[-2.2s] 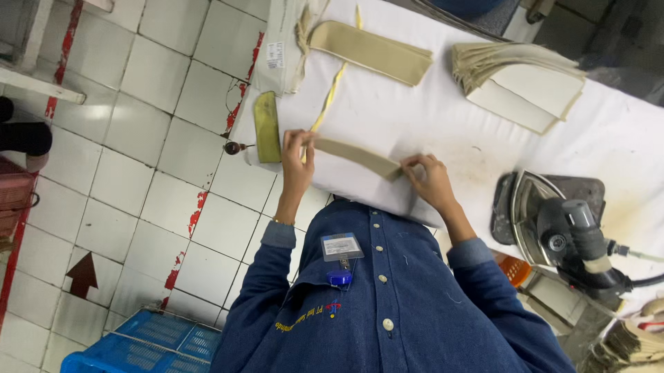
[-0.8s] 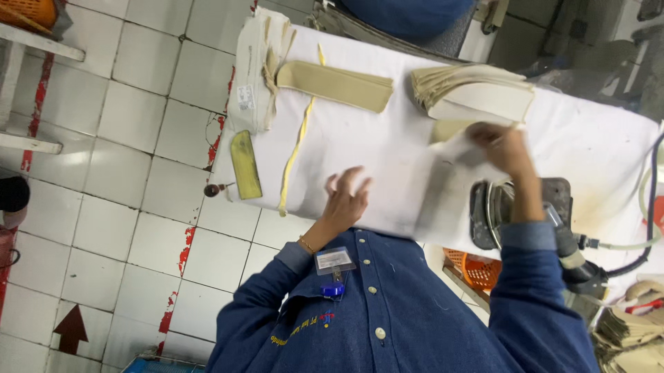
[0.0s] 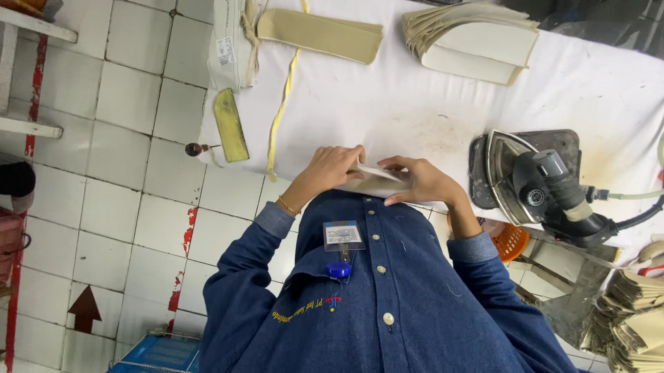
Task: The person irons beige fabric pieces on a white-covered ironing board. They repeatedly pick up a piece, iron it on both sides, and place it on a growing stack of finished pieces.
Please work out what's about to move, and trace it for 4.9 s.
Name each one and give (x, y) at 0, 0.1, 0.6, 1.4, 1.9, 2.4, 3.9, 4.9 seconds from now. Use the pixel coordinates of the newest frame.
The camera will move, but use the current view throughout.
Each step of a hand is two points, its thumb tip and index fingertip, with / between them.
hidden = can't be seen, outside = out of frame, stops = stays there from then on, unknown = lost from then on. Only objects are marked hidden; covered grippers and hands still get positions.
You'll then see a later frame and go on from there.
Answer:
steam iron: (539, 186) (539, 186) (539, 186) (539, 186) (539, 186) (539, 187) (384, 150) (373, 144)
beige fabric piece: (371, 180) (375, 173) (361, 169) (356, 152) (358, 151) (356, 155) (344, 146) (344, 146)
left hand: (362, 177)/(359, 161) (357, 169)/(357, 163) (342, 152)/(336, 148) (379, 172)/(382, 146) (384, 169)/(391, 147) (382, 173)/(386, 138) (324, 163)/(332, 155) (299, 155)/(296, 149)
right hand: (381, 206)/(377, 166) (394, 181)/(388, 164) (386, 167)/(387, 157) (387, 138)/(391, 133) (398, 173)/(397, 159) (540, 158)/(558, 160) (377, 157)/(366, 131) (364, 157)/(351, 137)

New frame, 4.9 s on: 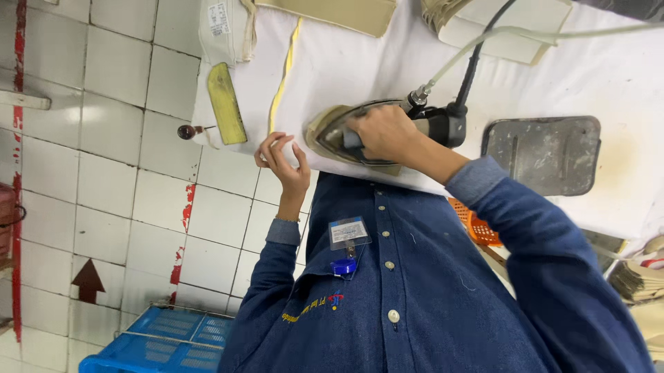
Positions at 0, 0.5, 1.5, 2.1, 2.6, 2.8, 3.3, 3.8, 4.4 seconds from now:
steam iron: (376, 132) (383, 137) (551, 179) (555, 183) stops
beige fabric piece: (342, 133) (342, 133) (365, 143) (406, 160) (405, 154) (394, 158) (364, 150) (359, 149) (355, 145)
left hand: (296, 143)/(293, 137) (299, 143)/(299, 138) (320, 122)/(313, 125) (332, 131)/(336, 122) (347, 154)/(340, 134) (338, 160)/(336, 141) (309, 128)/(306, 127) (321, 146)/(332, 126) (327, 150)/(332, 131)
right hand: (365, 146)/(353, 124) (370, 150)/(352, 134) (547, 170)/(557, 158) (459, 162)/(459, 161) (465, 163)/(474, 159) (462, 163)/(467, 159) (408, 153)/(416, 151) (401, 151)/(409, 149) (388, 155)/(389, 152)

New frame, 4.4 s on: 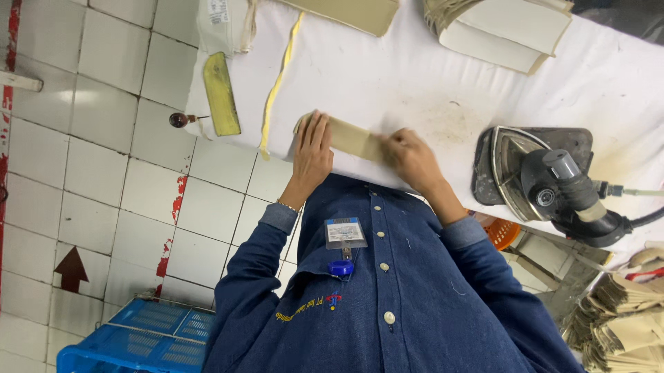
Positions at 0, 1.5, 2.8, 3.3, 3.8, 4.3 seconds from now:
steam iron: (550, 184) (455, 162) (337, 119) (367, 126) (539, 186) (544, 184)
beige fabric piece: (353, 139) (345, 134) hidden (325, 128) (325, 128) (354, 138)
left hand: (324, 142)/(331, 123) (372, 170)/(386, 153) (254, 133)/(252, 123) (273, 145)/(274, 137) (296, 140)/(300, 132) (315, 124)/(314, 115)
right hand: (386, 151)/(386, 148) (436, 175)/(445, 149) (325, 139)/(303, 137) (360, 132)/(347, 101) (547, 170)/(541, 146) (428, 153)/(432, 130)

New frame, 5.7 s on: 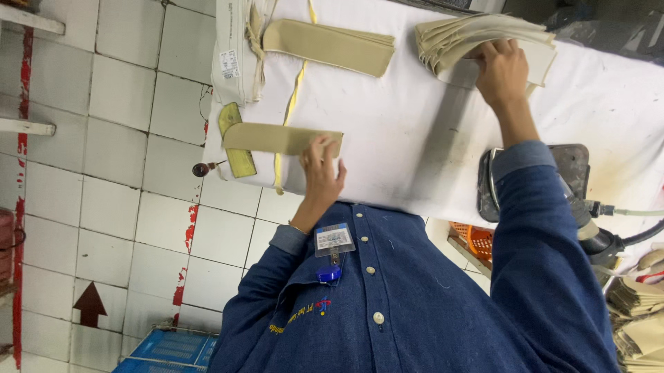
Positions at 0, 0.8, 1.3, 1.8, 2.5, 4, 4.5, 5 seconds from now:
steam iron: (555, 207) (555, 207) (555, 207) (555, 207) (555, 207) (555, 207) (555, 207) (537, 200)
beige fabric piece: (282, 140) (282, 139) (286, 143) (325, 49) stops
beige fabric piece: (496, 62) (377, 194) (372, 188) (380, 179) (379, 170) (369, 177) (376, 178) (367, 176)
left hand: (341, 161)/(336, 145) (356, 175)/(356, 166) (292, 133)/(284, 127) (303, 48)/(325, 42) (333, 58)/(344, 29) (375, 180)/(390, 163) (375, 180)/(388, 161) (380, 185)/(385, 158)
right hand: (476, 52)/(477, 55) (398, 185)/(397, 179) (403, 178)/(404, 172) (405, 174)/(407, 172) (400, 166)/(402, 164) (398, 159)/(402, 155) (457, 162)/(464, 154) (524, 192)/(545, 187)

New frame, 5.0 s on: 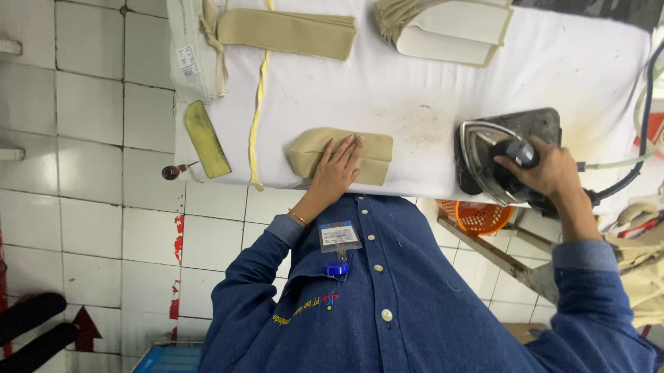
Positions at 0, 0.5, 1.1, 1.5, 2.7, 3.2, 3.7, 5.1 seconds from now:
steam iron: (514, 166) (407, 160) (353, 150) (371, 157) (417, 158) (520, 160) stops
beige fabric piece: (340, 156) (327, 154) (302, 158) (302, 158) (302, 158) (343, 160) (406, 163) (348, 163)
left hand: (361, 169)/(362, 141) (346, 159)/(337, 129) (289, 159)/(278, 145) (295, 152)/(286, 137) (287, 151)/(278, 141) (310, 146)/(301, 143) (328, 141)/(326, 134) (325, 154)/(331, 138)
right hand: (501, 160)/(521, 152) (392, 177)/(385, 149) (340, 162)/(333, 137) (357, 170)/(347, 144) (403, 165)/(408, 143) (515, 150)/(520, 140) (416, 156)/(414, 148) (353, 172)/(347, 148)

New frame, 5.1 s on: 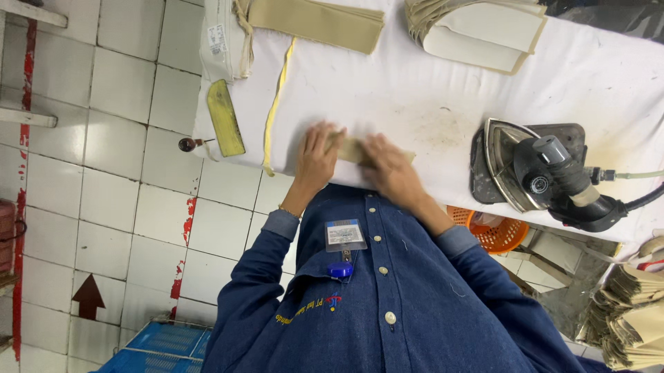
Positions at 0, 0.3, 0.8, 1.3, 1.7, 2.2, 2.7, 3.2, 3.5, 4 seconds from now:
steam iron: (543, 172) (543, 172) (543, 172) (543, 172) (543, 172) (543, 172) (535, 172) (434, 160) (389, 145) (338, 127)
beige fabric piece: (358, 151) (357, 153) (358, 150) (365, 151) (368, 145) (366, 147) (351, 152) (343, 147) (316, 150) (316, 150)
left hand: (338, 145)/(345, 129) (340, 156)/(345, 142) (344, 158)/(350, 140) (364, 165)/(376, 145) (362, 167)/(374, 148) (378, 179)/(393, 161) (378, 174)/(396, 157) (351, 173)/(360, 155) (320, 158)/(318, 146) (261, 154)/(256, 145)
right hand: (364, 167)/(361, 141) (370, 189)/(365, 156) (383, 179)/(384, 151) (402, 170)/(405, 161) (402, 174)/(404, 158) (405, 169)/(407, 159) (527, 158)/(552, 144) (408, 172)/(412, 145) (365, 152)/(373, 130) (320, 141)/(304, 115)

